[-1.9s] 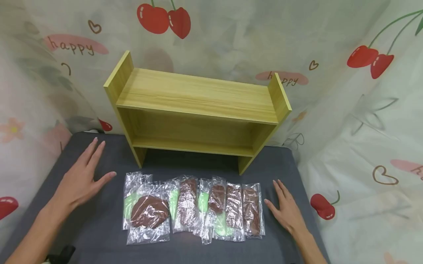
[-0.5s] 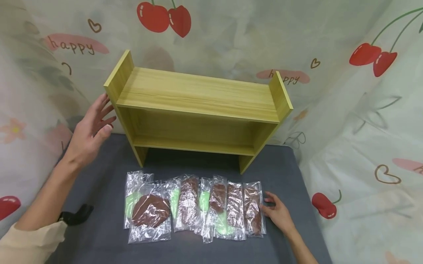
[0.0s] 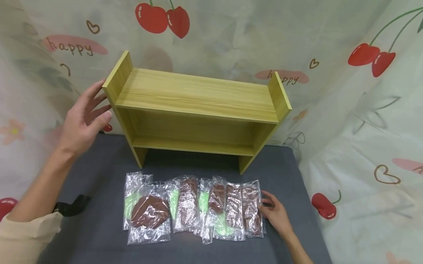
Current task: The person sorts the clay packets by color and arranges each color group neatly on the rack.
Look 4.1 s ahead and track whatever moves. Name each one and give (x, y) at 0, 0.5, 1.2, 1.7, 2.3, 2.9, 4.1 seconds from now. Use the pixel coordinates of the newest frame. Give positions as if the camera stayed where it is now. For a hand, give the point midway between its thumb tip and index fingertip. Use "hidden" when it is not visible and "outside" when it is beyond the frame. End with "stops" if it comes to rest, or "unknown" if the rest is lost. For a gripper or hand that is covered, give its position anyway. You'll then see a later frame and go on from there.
brown clay packet in clear plastic: (252, 209) (252, 209) (253, 209) (257, 204) (250, 198) (238, 193) (219, 176)
left hand: (113, 99) (111, 88) (116, 79) stops
right hand: (258, 196) (253, 201) (253, 200) (258, 195) (253, 190) (243, 186) (226, 167)

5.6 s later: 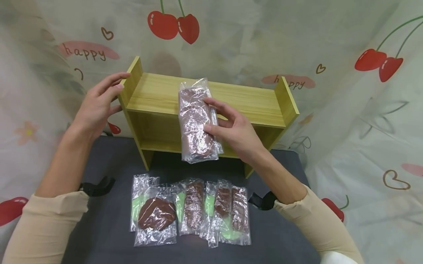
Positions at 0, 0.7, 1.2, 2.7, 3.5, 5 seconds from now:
brown clay packet in clear plastic: (197, 122) (185, 100) (173, 89) (147, 92) stops
right hand: (205, 115) (192, 96) (180, 86) (157, 90) (161, 92) (206, 118)

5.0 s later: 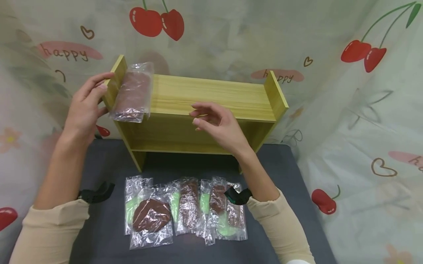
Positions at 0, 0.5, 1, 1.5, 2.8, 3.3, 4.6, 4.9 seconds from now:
right hand: (195, 116) (209, 134) (218, 152) (223, 171) (226, 194) (220, 195) (214, 196) (213, 199)

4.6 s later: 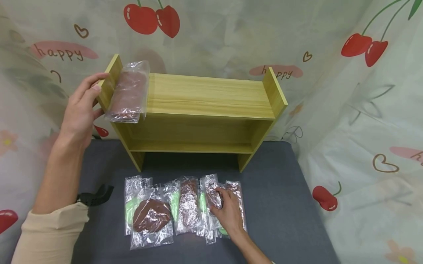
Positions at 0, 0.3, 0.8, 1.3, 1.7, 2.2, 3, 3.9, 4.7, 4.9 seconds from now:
small brown clay packet in clear plastic: (213, 199) (211, 200) (213, 198) (212, 193) (210, 189) (206, 183) (194, 177) (188, 136) (174, 100) (170, 96)
right hand: (214, 195) (213, 197) (214, 193) (217, 188) (216, 182) (212, 178) (203, 172) (200, 132) (184, 96) (178, 91)

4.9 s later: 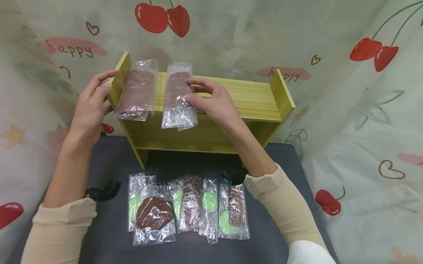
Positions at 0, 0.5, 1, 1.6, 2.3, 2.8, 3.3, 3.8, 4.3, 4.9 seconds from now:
small brown clay packet in clear plastic: (178, 95) (170, 90) (167, 91) stops
right hand: (186, 91) (177, 86) (175, 88) (175, 89) (184, 91) (196, 99) (209, 111) (222, 127) (228, 143) (238, 160)

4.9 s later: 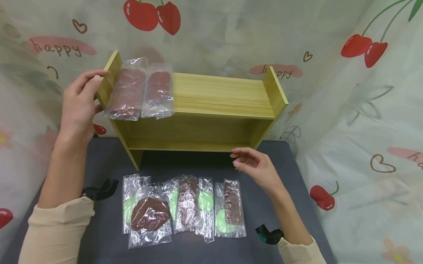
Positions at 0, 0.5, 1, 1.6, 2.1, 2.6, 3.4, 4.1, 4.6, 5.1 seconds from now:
narrow brown clay packet in clear plastic: (233, 204) (233, 204) (233, 204) (233, 204) (233, 204) (233, 203) (233, 203) (233, 203) (230, 201) (228, 195)
right hand: (232, 158) (238, 171) (241, 183) (240, 194) (241, 197) (238, 202) (231, 203) (232, 202) (231, 197) (231, 192)

